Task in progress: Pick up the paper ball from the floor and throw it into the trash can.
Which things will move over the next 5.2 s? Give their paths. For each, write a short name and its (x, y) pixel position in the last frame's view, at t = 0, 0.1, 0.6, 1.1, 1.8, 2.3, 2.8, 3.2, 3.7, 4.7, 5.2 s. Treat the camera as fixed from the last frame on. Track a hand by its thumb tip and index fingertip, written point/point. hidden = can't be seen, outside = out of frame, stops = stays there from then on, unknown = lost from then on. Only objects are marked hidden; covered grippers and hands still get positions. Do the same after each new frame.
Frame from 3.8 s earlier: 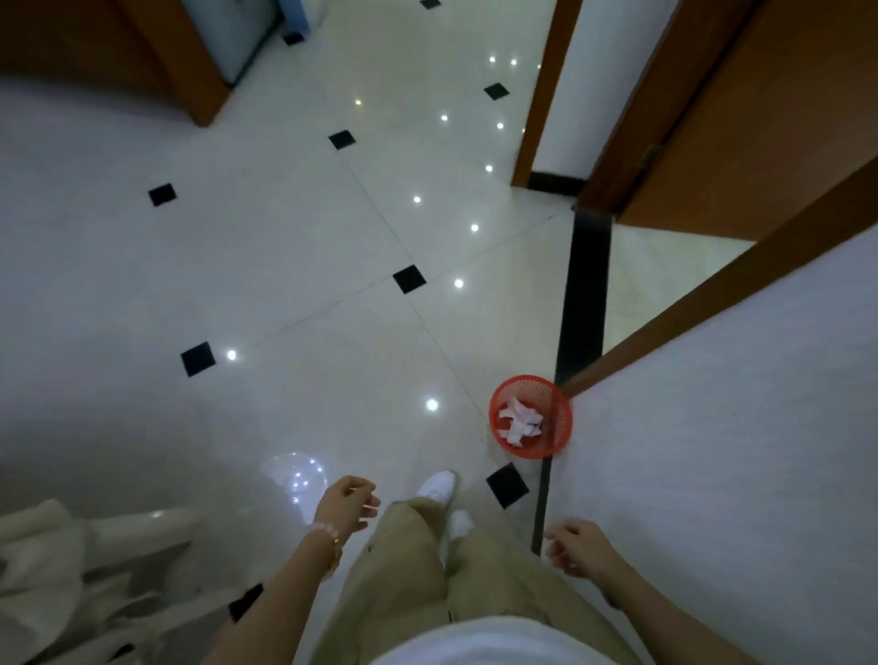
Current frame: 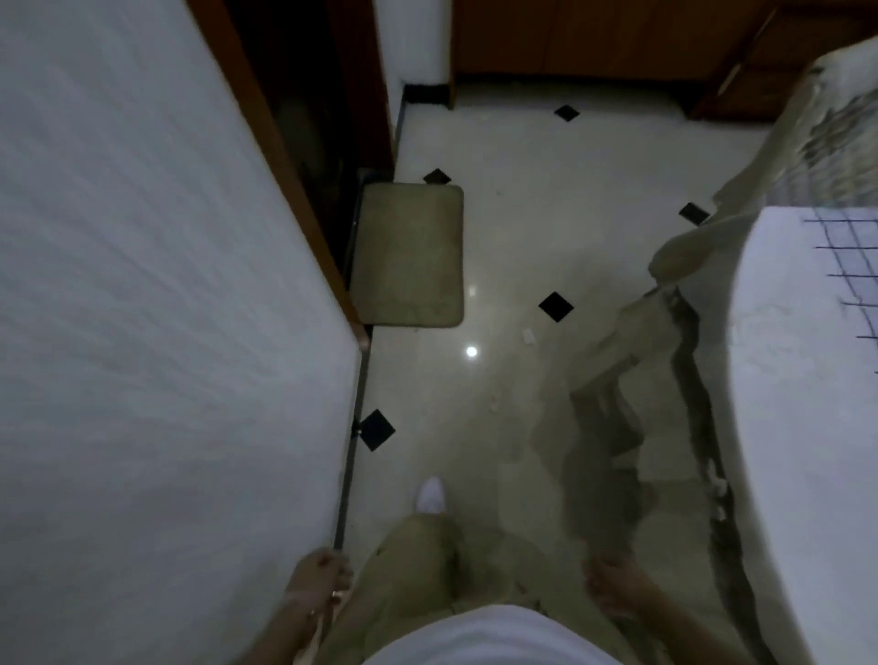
crumpled white paper ball: (528, 336) (528, 336) (528, 336) (528, 336) (528, 336) (528, 336) (526, 335) (536, 288) (518, 187) (535, 397) (561, 459)
crumpled white paper scrap: (494, 403) (494, 403) (494, 403) (494, 403) (494, 403) (494, 403) (508, 389) (539, 334) (547, 284) (355, 467) outside

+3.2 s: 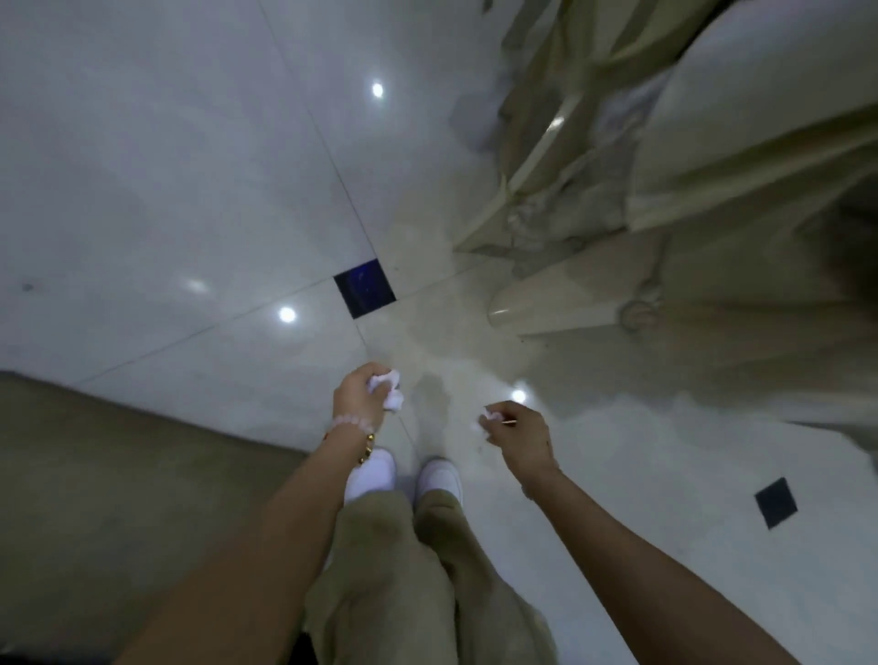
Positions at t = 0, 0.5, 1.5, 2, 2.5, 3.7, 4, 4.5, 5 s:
crumpled white paper ball: (388, 389) outside outside outside outside outside outside outside outside
crumpled white paper scrap: (487, 420) outside outside outside outside outside outside outside outside
left hand: (387, 383)/(395, 382) outside outside outside outside outside outside outside outside
right hand: (486, 420)/(482, 415) outside outside outside outside outside outside outside outside

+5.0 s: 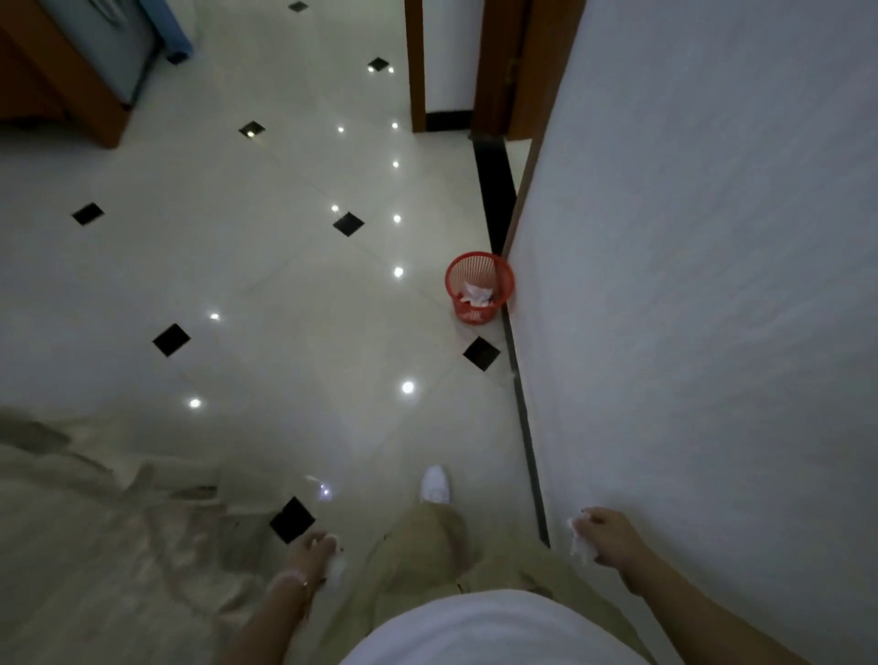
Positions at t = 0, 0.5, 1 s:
crumpled white paper ball: (333, 559) (388, 311) (429, 235)
crumpled white paper scrap: (580, 542) (538, 330) (505, 234)
left hand: (332, 556)/(340, 565) (386, 305)/(392, 305) (424, 229)/(425, 231)
right hand: (576, 529)/(576, 542) (536, 333)/(534, 339) (503, 231)/(501, 236)

